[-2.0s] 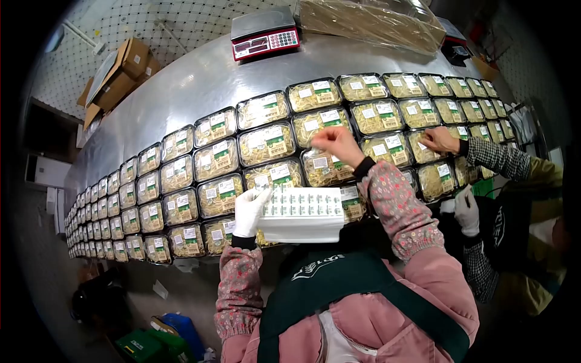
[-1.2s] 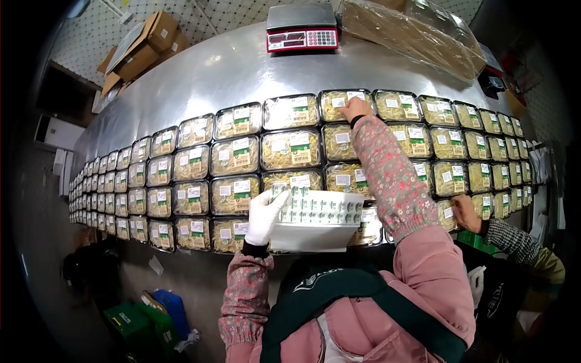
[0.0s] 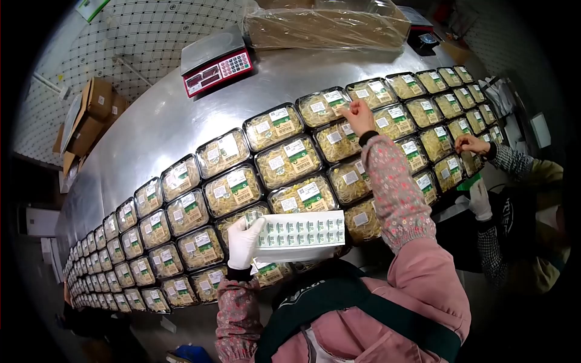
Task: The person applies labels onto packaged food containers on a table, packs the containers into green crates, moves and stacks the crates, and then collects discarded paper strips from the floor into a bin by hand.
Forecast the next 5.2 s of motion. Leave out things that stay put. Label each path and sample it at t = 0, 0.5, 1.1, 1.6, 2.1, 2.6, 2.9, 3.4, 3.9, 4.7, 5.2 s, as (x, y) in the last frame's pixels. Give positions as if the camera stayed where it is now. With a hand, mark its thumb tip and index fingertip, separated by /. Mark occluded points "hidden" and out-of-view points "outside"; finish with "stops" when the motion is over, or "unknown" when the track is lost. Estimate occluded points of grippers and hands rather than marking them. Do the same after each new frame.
white backing sheet of green stickers: (299, 235) (316, 247) (332, 262) (319, 271) (317, 291) (321, 319) (338, 324) (401, 281) (390, 259) (383, 230) (382, 208)
left hand: (261, 220)/(263, 221) (296, 227)/(294, 225) (323, 241)/(319, 233) (302, 255)/(301, 250) (290, 280)/(290, 274) (282, 316)/(283, 313) (298, 306)/(299, 308) (379, 262)/(376, 256) (369, 245)/(365, 241) (362, 205)/(361, 204) (353, 184)/(351, 186)
right hand: (342, 111)/(351, 109) (331, 150)/(337, 151) (361, 182)/(362, 178) (378, 212)/(379, 215) (364, 255)/(365, 238) (343, 301)/(344, 301) (367, 303)/(367, 303) (434, 266)/(432, 259) (420, 202)/(425, 193) (410, 187)/(407, 181) (390, 127)/(391, 122)

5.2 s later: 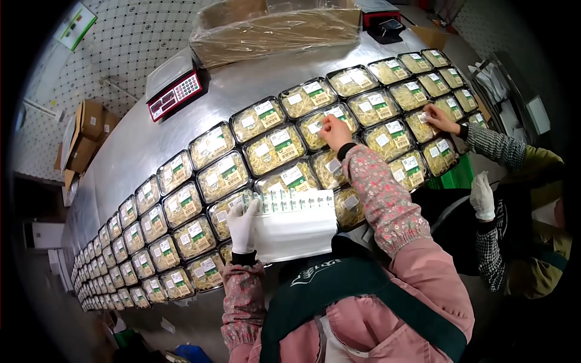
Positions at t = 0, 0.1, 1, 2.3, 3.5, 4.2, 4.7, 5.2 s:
white backing sheet of green stickers: (293, 223) (295, 217) (318, 195) (295, 201) (310, 226) (318, 225) (322, 228) (326, 273)
left hand: (256, 201)/(257, 202) (257, 198)/(259, 198) (280, 178)/(280, 190) (268, 189)/(262, 177) (278, 212)/(276, 205) (273, 210)/(273, 210) (273, 212)/(274, 210) (258, 224)/(269, 218)
right hand: (322, 132)/(324, 126) (319, 133)/(325, 121) (301, 97)/(302, 95) (268, 160)/(268, 160) (286, 193)/(291, 201) (292, 193)/(289, 196) (293, 194)/(292, 201) (280, 224)/(263, 204)

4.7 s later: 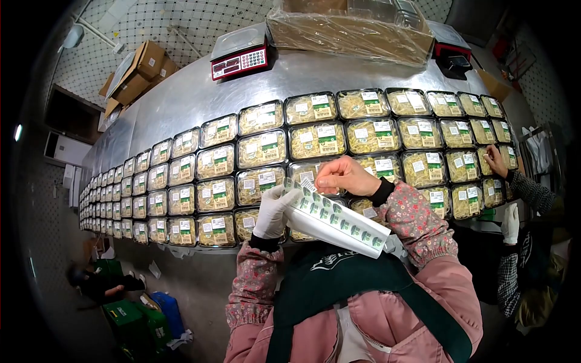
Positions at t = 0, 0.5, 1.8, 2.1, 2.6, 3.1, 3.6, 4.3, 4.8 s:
white backing sheet of green stickers: (336, 222) (325, 263) (322, 271) (321, 248) (314, 243) stops
left hand: (298, 192)/(299, 191) (281, 198)/(293, 197) (276, 213)/(290, 214) (287, 210)/(289, 205) (287, 212)/(286, 206) (290, 212)/(285, 210) (291, 210)/(286, 210) (289, 206)/(289, 202) (294, 208)/(294, 200)
right hand: (321, 182)/(318, 188) (301, 203)/(293, 179) (302, 205)/(292, 196) (309, 192)/(306, 196) (309, 198)/(306, 201) (310, 200)/(305, 205) (308, 199)/(304, 204) (312, 196)/(309, 197) (309, 198)/(309, 200)

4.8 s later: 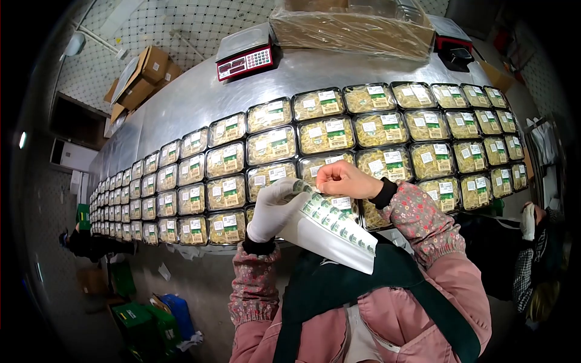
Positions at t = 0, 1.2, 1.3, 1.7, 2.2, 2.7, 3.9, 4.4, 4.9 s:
white backing sheet of green stickers: (329, 230) (347, 204) (337, 199) (333, 197) (366, 176) (378, 186) (372, 186) (405, 194) (413, 208)
small white square label: hidden (349, 131) (369, 92) (358, 96) stops
left hand: (307, 199)/(308, 190) (319, 173)/(322, 168) (302, 175)/(304, 165) (295, 181)/(297, 175) (330, 156)/(326, 166) (355, 155)/(354, 163) (334, 165)/(331, 178) (384, 164)/(373, 178) (398, 172)/(393, 187)
right hand: (322, 188)/(322, 190) (356, 127)/(356, 131) (372, 94)/(372, 96) (360, 96)/(366, 95) (369, 98)/(371, 98) (392, 160)/(391, 151) (432, 116)/(433, 121) (433, 122)/(436, 125) (448, 163)/(445, 163)

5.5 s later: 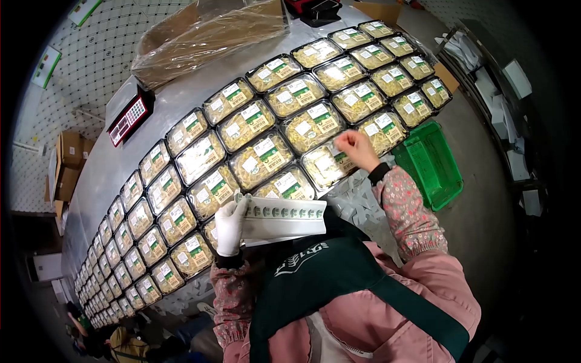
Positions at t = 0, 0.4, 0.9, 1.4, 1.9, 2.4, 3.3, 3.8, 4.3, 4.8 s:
white backing sheet of green stickers: (282, 220) (297, 255) (335, 259) (389, 193) (384, 180) (362, 148) (374, 124) (378, 118) (359, 125) (352, 112)
left hand: (245, 200)/(249, 209) (267, 237)/(264, 252) (320, 245)/(313, 249) (376, 190)/(373, 190) (360, 181)/(357, 181) (327, 150)/(323, 150) (337, 121)/(336, 123) (343, 102)/(337, 103) (323, 116)/(320, 118) (313, 109)/(309, 110)
right hand: (336, 143)/(339, 146) (334, 162)/(346, 162) (321, 238)/(320, 233) (384, 134)/(387, 129) (362, 101)/(366, 103) (384, 128)/(370, 107) (376, 94)/(378, 96) (392, 85)/(383, 81) (339, 74)/(338, 65) (314, 55)/(320, 56)

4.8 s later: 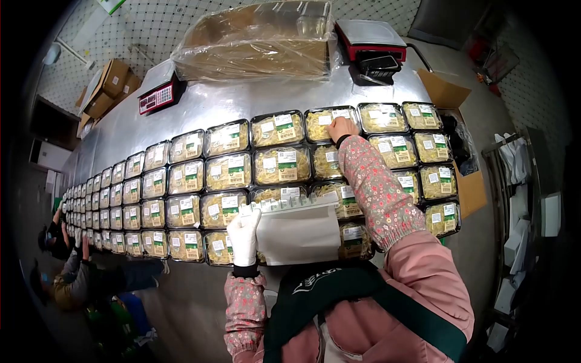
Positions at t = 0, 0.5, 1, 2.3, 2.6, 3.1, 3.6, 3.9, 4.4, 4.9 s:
white backing sheet of green stickers: (296, 229) (314, 213) (335, 208) (373, 229) (371, 236) (369, 239) (393, 248) (394, 246) (403, 244) (407, 239)
left hand: (256, 212)/(256, 209) (281, 189)/(280, 188) (301, 185)/(300, 183) (355, 200)/(354, 201) (352, 209)/(351, 209) (354, 211)/(353, 210) (390, 219)/(384, 223) (391, 209)/(388, 216) (402, 208)/(398, 214) (407, 208)/(402, 213)
right hand: (328, 126)/(334, 128) (337, 182)/(333, 175) (380, 120)/(387, 115) (409, 189)/(409, 188) (392, 194)/(402, 187) (398, 237)/(400, 237) (408, 230)/(410, 225) (438, 226)/(437, 224) (447, 213)/(454, 213) (438, 185)/(444, 185)

